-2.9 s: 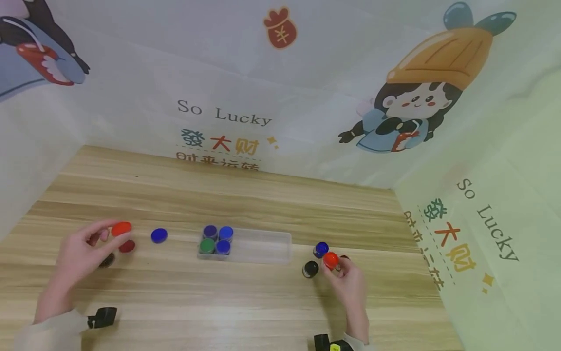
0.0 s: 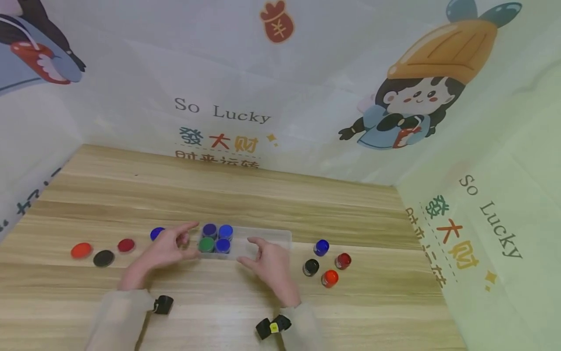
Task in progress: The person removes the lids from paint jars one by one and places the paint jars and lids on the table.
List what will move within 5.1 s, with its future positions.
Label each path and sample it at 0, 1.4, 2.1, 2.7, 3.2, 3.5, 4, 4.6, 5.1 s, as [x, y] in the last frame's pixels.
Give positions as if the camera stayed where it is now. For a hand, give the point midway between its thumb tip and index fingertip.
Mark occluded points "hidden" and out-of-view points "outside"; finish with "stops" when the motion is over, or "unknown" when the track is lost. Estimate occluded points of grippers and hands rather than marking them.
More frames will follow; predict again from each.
dark blue jar lid: [223, 245] [222, 244] [225, 239] [242, 217] [244, 208] [241, 208] [237, 213] [234, 214] [234, 216]
dark blue paint jar: [223, 250] [222, 248] [225, 244] [242, 224] [244, 216] [243, 216] [238, 221] stops
left hand: [200, 233] [206, 235] [205, 236] [210, 223] [232, 203] [238, 207] [235, 214] stops
right hand: [240, 243] [219, 244] [223, 238] [237, 220] [239, 212] [238, 212] [234, 216] [232, 218] [231, 219]

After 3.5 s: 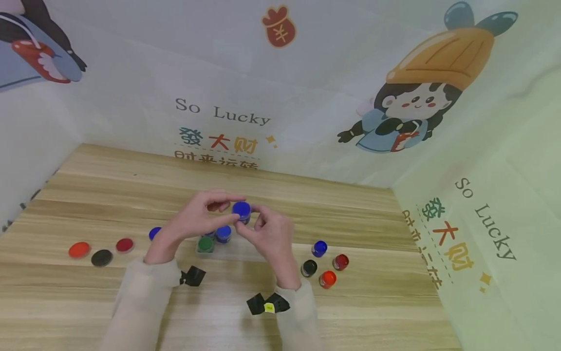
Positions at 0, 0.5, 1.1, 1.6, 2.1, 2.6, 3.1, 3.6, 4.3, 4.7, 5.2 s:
dark blue jar lid: [241, 209] [237, 213] [234, 215] [234, 216] stops
dark blue paint jar: [243, 216] [238, 221] [236, 222] stops
left hand: [238, 207] [235, 214] [234, 214] [233, 215] [233, 214] [233, 215] [231, 217] stops
right hand: [237, 212] [234, 217] [232, 218] [230, 220] [231, 219] [230, 220] stops

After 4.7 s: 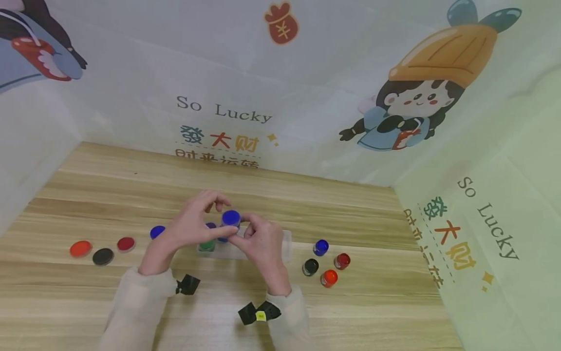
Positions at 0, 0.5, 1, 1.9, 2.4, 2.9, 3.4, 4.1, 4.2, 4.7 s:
dark blue jar lid: [231, 217] [232, 217] [224, 213] [166, 219] [118, 237] [97, 259] [103, 277] stops
dark blue paint jar: [233, 224] [234, 224] [238, 223] [293, 233] [329, 249] [351, 270] [353, 281] stops
left hand: [231, 216] [231, 218] [224, 214] [172, 219] [128, 233] [107, 254] [115, 270] [115, 270] [115, 270] [142, 246]
right hand: [228, 222] [228, 222] [234, 222] [285, 231] [317, 246] [337, 265] [341, 274] [340, 276] [341, 272] [325, 255]

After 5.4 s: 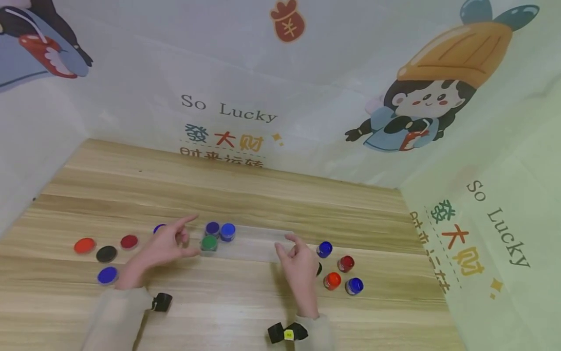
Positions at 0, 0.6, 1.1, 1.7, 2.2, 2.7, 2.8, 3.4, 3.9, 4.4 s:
light blue jar lid: [228, 229] [228, 229] [228, 229] [228, 229] [228, 229] [229, 227] [230, 227] [235, 220] [237, 215] [241, 210]
light blue paint jar: [228, 235] [228, 235] [228, 235] [228, 235] [228, 236] [229, 234] [229, 234] [233, 226] [235, 222] [239, 218]
left hand: [199, 229] [206, 233] [207, 234] [207, 235] [208, 234] [208, 234] [208, 234] [208, 234] [215, 222] [227, 209]
right hand: [275, 235] [244, 231] [230, 231] [227, 230] [227, 230] [228, 228] [228, 228] [232, 222] [235, 218] [237, 214]

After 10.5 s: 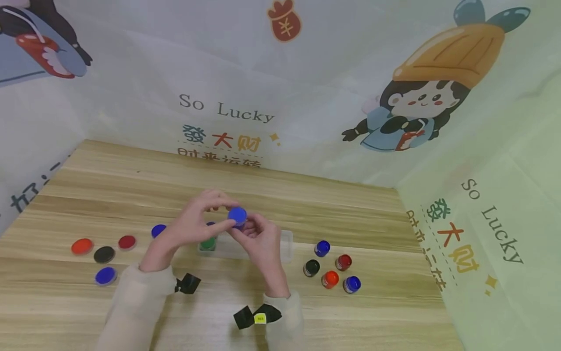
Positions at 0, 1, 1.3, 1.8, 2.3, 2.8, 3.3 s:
light blue jar lid: [238, 214] [238, 216] [237, 217] [239, 214] [211, 207] [158, 216] [97, 247]
light blue paint jar: [239, 223] [239, 225] [239, 225] [240, 221] [261, 224] [303, 238] [353, 270]
left hand: [234, 211] [236, 213] [235, 218] [237, 215] [213, 208] [165, 216] [110, 240]
right hand: [232, 221] [232, 222] [232, 223] [233, 223] [253, 224] [291, 238] [337, 264]

